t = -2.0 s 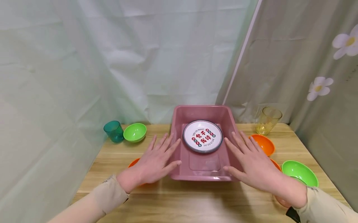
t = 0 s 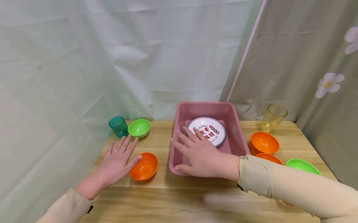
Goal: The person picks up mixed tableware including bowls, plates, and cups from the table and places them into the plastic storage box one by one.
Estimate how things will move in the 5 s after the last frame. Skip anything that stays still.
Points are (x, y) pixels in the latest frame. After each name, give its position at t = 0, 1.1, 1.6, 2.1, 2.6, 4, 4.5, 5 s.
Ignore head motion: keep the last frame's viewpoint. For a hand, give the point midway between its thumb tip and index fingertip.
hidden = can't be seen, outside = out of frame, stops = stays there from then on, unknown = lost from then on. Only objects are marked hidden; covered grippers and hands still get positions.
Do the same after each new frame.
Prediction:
orange plastic bowl: (144, 167) (144, 167) (145, 166) (145, 166) (145, 167) (147, 149) (169, 139) (188, 136)
left hand: (132, 148) (120, 156) (126, 165) (129, 166) (129, 166) (130, 142) (152, 129) (173, 126)
right hand: (166, 153) (144, 161) (146, 163) unknown

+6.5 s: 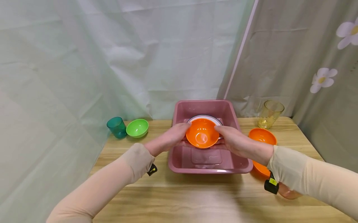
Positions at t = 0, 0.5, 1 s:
orange plastic bowl: (202, 133) (203, 134) (206, 125)
right hand: (205, 128) (206, 130) (210, 121)

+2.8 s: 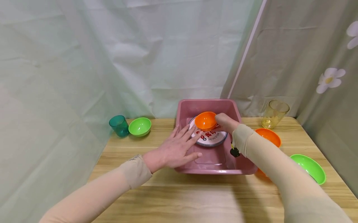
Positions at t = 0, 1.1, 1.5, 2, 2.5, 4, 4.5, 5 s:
left hand: (196, 143) (195, 146) (193, 143) (184, 138) unknown
right hand: (207, 119) (207, 118) (211, 114) (219, 132) (225, 147) (163, 138) (153, 134) (145, 135)

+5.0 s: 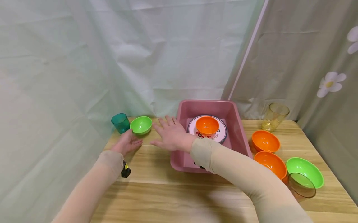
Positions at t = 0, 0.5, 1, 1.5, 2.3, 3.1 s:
left hand: (126, 131) (129, 132) (130, 132) (129, 130) (131, 129) (131, 124)

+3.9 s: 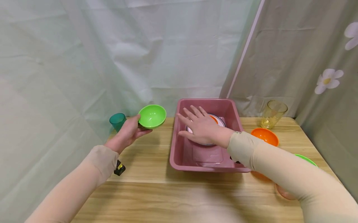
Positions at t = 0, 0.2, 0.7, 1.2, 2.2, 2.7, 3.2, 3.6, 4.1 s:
green plastic bowl: (152, 116) (157, 117) (179, 124) (198, 132) (203, 135) (206, 135) (214, 121) (215, 116) (212, 114)
left hand: (135, 115) (140, 116) (163, 120) (182, 127) (188, 131) (189, 131) (191, 130) (197, 143) (202, 151)

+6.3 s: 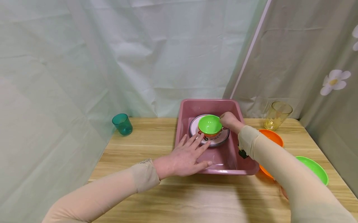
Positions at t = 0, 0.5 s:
right hand: (215, 122) (216, 110)

